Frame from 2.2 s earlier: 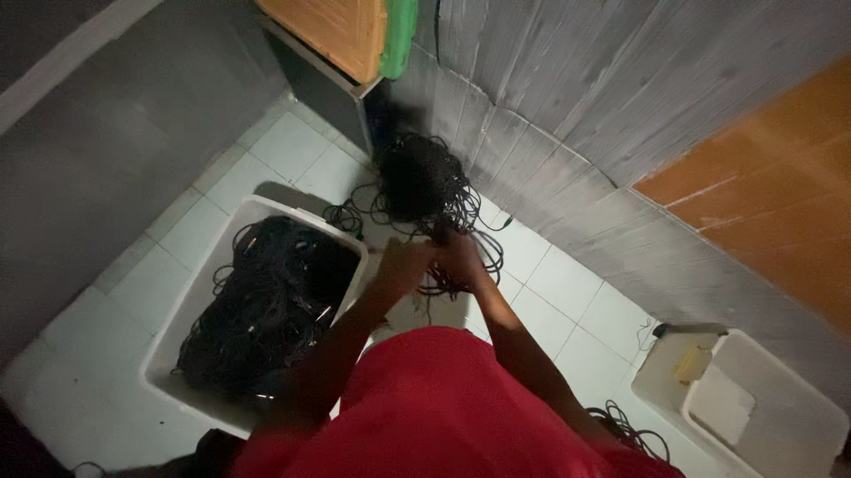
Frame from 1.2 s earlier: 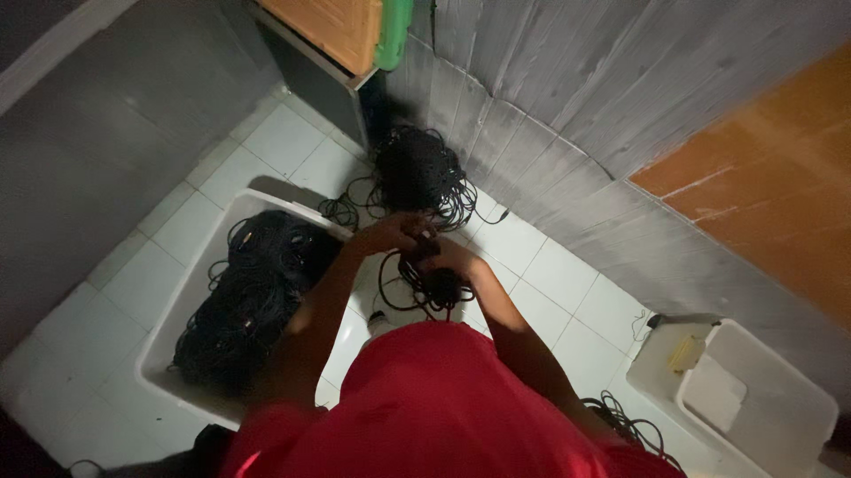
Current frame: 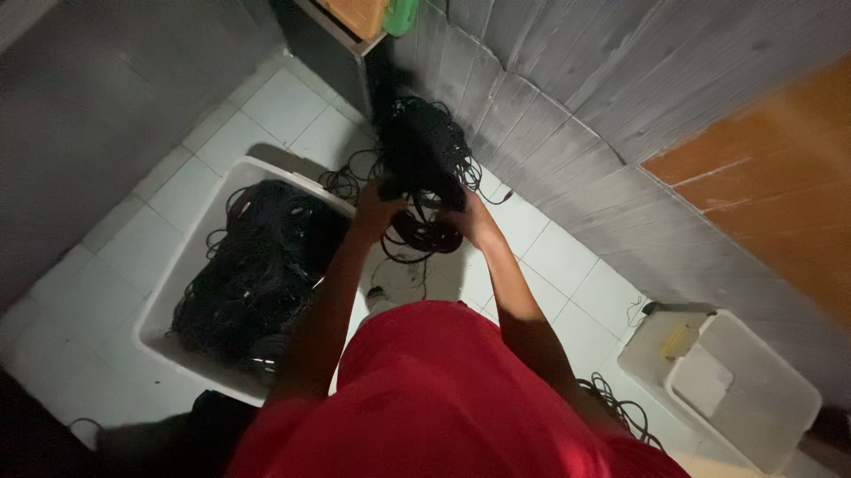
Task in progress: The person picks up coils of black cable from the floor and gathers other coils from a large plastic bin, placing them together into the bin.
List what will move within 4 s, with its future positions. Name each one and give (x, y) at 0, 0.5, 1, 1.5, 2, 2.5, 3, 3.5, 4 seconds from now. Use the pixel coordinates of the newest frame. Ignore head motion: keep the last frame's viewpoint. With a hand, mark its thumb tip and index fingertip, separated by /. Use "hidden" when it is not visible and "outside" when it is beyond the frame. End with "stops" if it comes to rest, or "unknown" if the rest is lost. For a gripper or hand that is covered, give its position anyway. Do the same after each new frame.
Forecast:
coil of black cable: (422, 206) (418, 213) (413, 215) (389, 217) (356, 229) (318, 217) (279, 203) (302, 213) (306, 215)
left hand: (407, 197)/(401, 181) (410, 202)/(407, 195) (397, 201)/(391, 199) (373, 217)/(370, 196) (347, 235)/(340, 223) (300, 223)/(296, 225) (281, 225)/(275, 224) (303, 217)/(286, 215) (306, 220)/(288, 219)
right hand: (446, 202)/(441, 183) (427, 223)/(429, 202) (424, 216)/(424, 193) (401, 215)/(404, 189) (348, 216)/(343, 205) (320, 202)/(332, 209) (280, 199)/(289, 193) (304, 213)/(307, 196) (302, 211)/(301, 193)

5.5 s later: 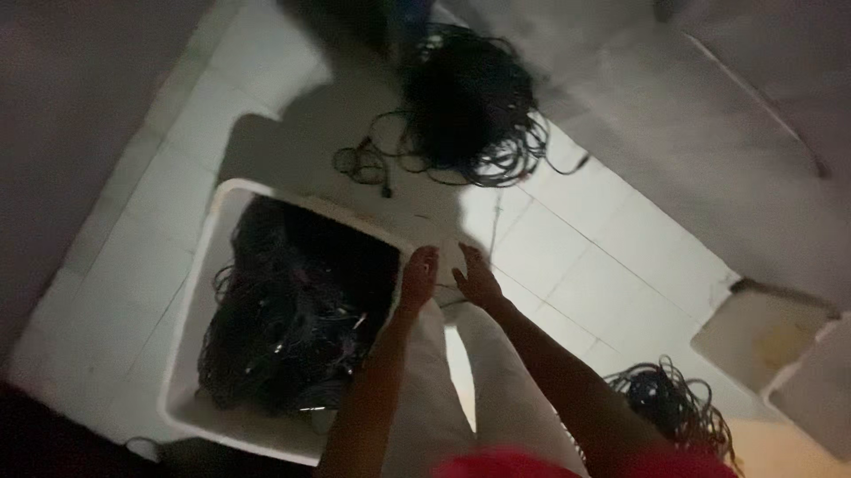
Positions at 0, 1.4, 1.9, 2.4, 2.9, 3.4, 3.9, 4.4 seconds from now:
coil of black cable: hidden (456, 127) (476, 129) (509, 203) (548, 315) (524, 294) (524, 303) (595, 311)
left hand: (434, 256)/(434, 249) (457, 112)/(451, 107) (491, 143)/(487, 138) (533, 221)/(526, 215) (539, 280)/(531, 273) (536, 317)/(517, 260) (518, 281)/(504, 273) (560, 288)/(548, 307)
right hand: (453, 269)/(461, 243) (452, 124)/(455, 125) (484, 133)/(480, 142) (520, 207)/(519, 203) (582, 276)/(569, 273) (589, 313)/(574, 318) (607, 319)/(587, 316) (639, 305)/(649, 281)

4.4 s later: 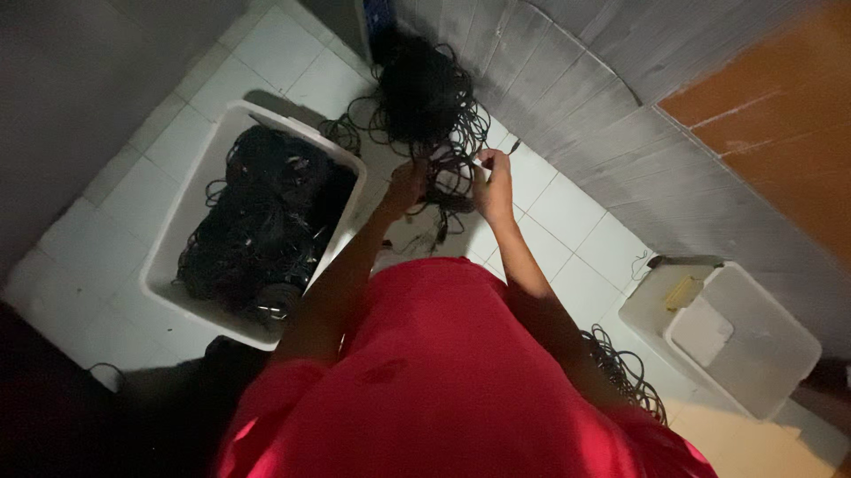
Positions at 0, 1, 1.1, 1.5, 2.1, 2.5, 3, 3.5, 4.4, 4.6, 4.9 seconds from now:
coil of black cable: (448, 181) (430, 192) (432, 199) (437, 201) (441, 195) (447, 198) (438, 217) (439, 198) (428, 198) (422, 191) (420, 190)
left hand: (422, 162)/(419, 183) (419, 175)/(400, 167) (432, 185)/(413, 159) (432, 200)/(427, 173) (434, 181)/(429, 159) (432, 189)/(428, 175) (428, 200)/(422, 192) (421, 212)/(412, 188) (413, 192)/(420, 199) (414, 186)/(425, 189) (428, 208)/(428, 193)
right hand: (475, 172)/(481, 153) (447, 199)/(441, 195) (444, 199)/(439, 192) (440, 201)/(440, 194) (450, 193)/(452, 167) (451, 196)/(455, 192) (452, 214)/(451, 207) (460, 196)/(461, 199) (439, 197)/(445, 182) (416, 217)/(426, 193) (423, 216)/(423, 189)

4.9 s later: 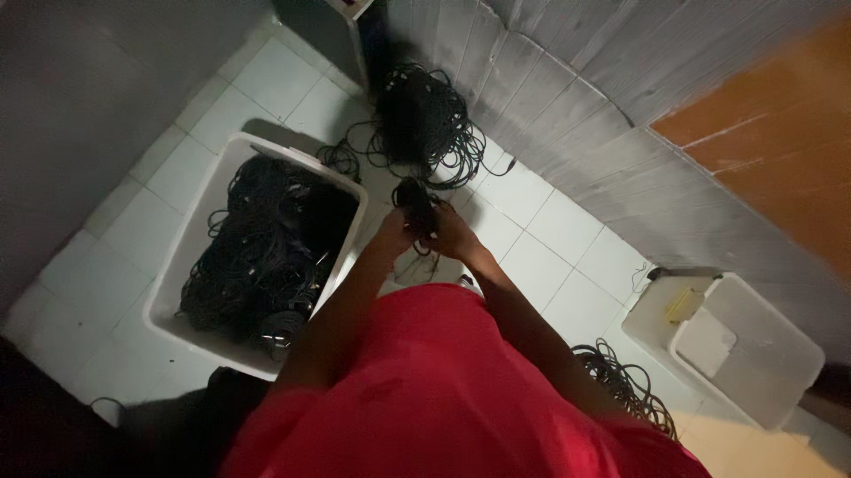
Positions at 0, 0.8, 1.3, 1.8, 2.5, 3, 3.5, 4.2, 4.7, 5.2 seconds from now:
coil of black cable: (418, 211) (438, 204) (438, 195) (443, 192) (444, 199) (441, 207) (439, 208) (428, 194) (468, 192) (436, 214)
left hand: (425, 229)/(425, 213) (419, 216)/(420, 221) (445, 229)/(438, 230) (452, 232)/(446, 223) (417, 208)/(391, 181) (425, 221)/(426, 198) (417, 219)/(421, 207) (425, 206)/(417, 200) (453, 209)/(446, 199) (431, 238)/(421, 227)
right hand: (420, 237)/(420, 211) (439, 215)/(441, 217) (437, 206)/(432, 211) (444, 204)/(439, 210) (449, 213)/(446, 204) (447, 223)/(443, 208) (446, 222)/(444, 205) (430, 212)/(436, 196) (478, 200)/(490, 184) (450, 219)/(453, 192)

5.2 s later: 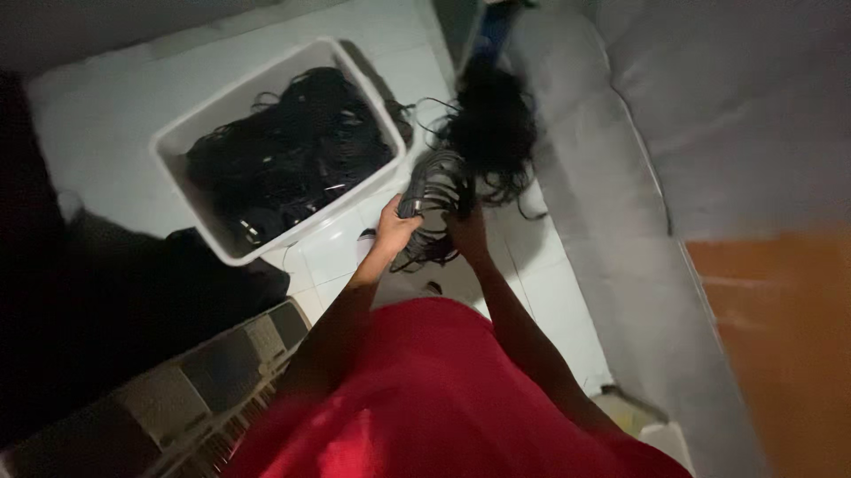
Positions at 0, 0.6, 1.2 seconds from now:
coil of black cable: (436, 200) (345, 148) (320, 118)
left hand: (420, 218)/(417, 204) (332, 173)/(323, 160) (312, 137)/(304, 131)
right hand: (445, 211)/(462, 190) (352, 162)/(368, 143) (325, 122)/(330, 120)

